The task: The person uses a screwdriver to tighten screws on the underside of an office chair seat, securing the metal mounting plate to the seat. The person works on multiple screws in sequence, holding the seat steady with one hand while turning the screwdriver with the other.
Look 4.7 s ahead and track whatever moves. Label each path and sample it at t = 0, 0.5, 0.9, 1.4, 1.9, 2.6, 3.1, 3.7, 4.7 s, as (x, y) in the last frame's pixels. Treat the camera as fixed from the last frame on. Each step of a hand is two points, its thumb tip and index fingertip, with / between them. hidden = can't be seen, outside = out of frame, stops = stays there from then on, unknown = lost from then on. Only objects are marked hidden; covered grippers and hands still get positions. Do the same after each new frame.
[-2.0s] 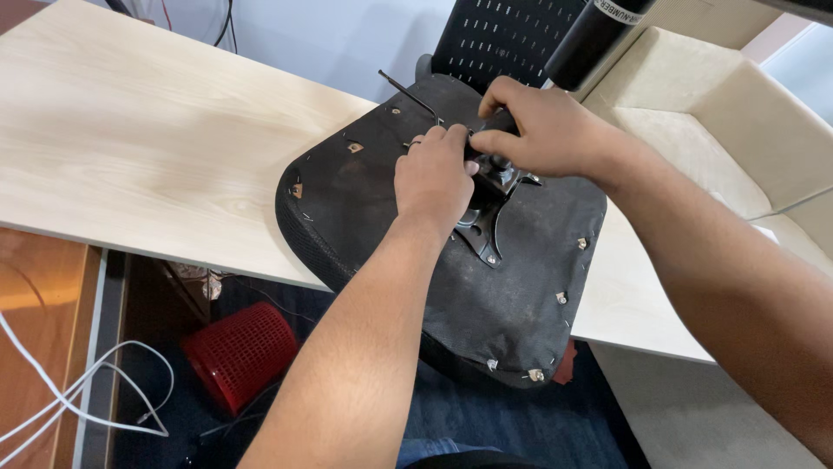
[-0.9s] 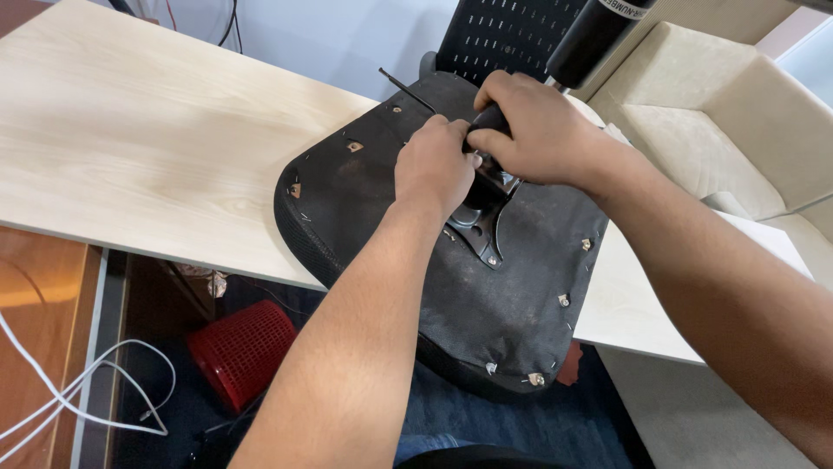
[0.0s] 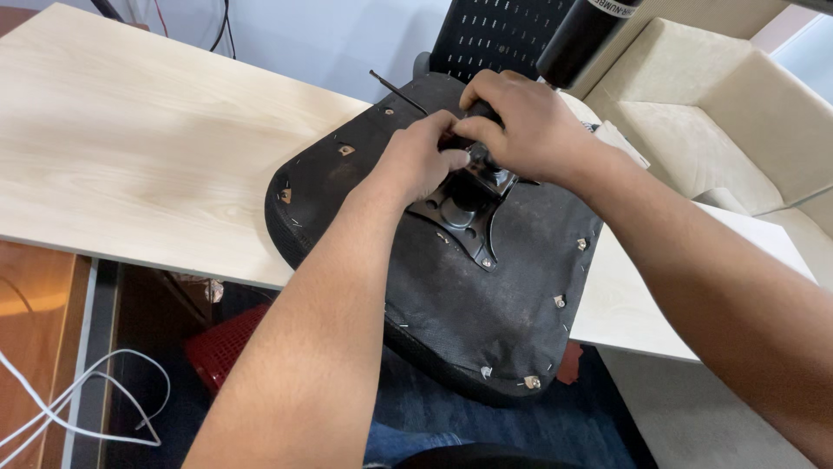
right hand: (465, 129)/(472, 109) (477, 142)/(468, 115) (466, 140)/(478, 126) (448, 122)/(476, 115) (455, 127)/(480, 112) (448, 121)/(472, 115) (440, 127)/(456, 112) (456, 120)/(474, 111) (466, 127)/(473, 108)

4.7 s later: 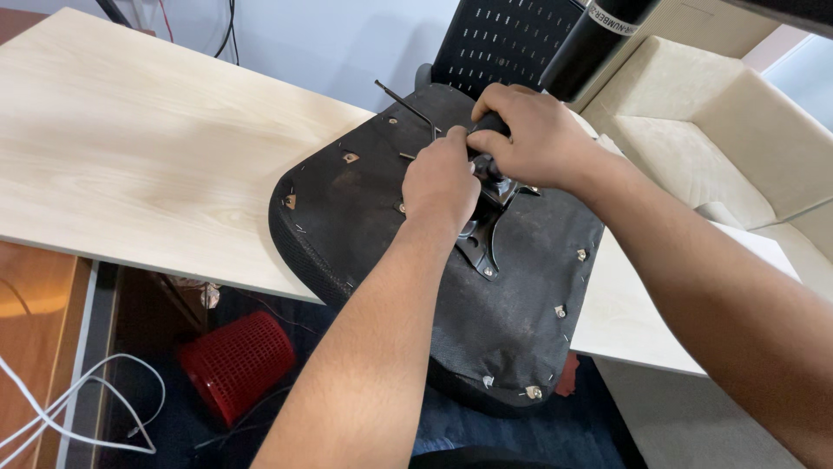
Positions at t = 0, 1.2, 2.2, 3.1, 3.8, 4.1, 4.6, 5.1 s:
black-handled screwdriver: (475, 133) (476, 141) (465, 156) (464, 143) (463, 145) (474, 158) (477, 160) (491, 183)
left hand: (473, 167)/(463, 150) (470, 170)/(465, 145) (448, 170)/(455, 149) (466, 165)/(463, 144) (461, 162)/(461, 142) (470, 173)/(469, 152) (475, 181)/(474, 166) (462, 196)/(464, 182)
right hand: (475, 137)/(481, 118) (479, 154)/(480, 130) (472, 138)/(492, 123) (476, 141)/(477, 114) (479, 141)/(477, 117) (476, 138)/(495, 130) (499, 166)/(496, 136) (509, 177)/(523, 175)

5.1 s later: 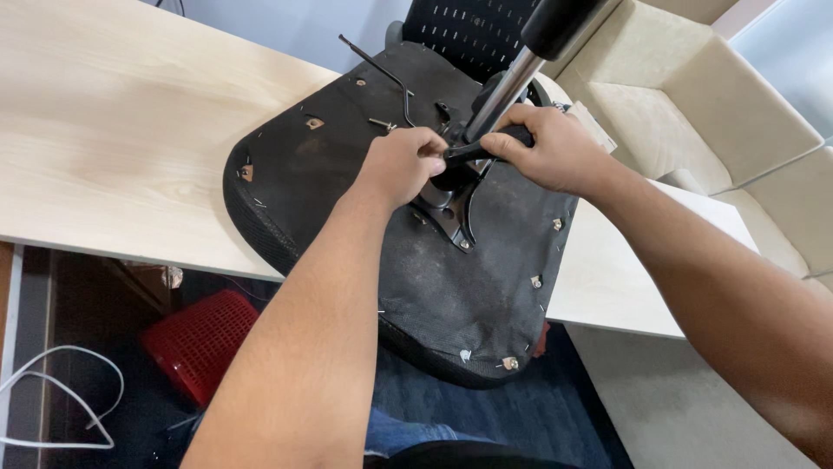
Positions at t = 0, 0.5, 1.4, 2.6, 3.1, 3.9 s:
black-handled screwdriver: (469, 151) (442, 131) (434, 129) (439, 131) (448, 110) (444, 114)
left hand: (437, 165)/(440, 150) (361, 194)/(374, 175) (368, 191)/(378, 176) (370, 180)/(376, 165) (460, 136)/(442, 110) (458, 140)/(449, 108)
right hand: (487, 144)/(501, 142) (475, 119)/(473, 91) (457, 120)/(453, 91) (453, 113)/(474, 100) (467, 119)/(470, 83) (444, 98)/(467, 87)

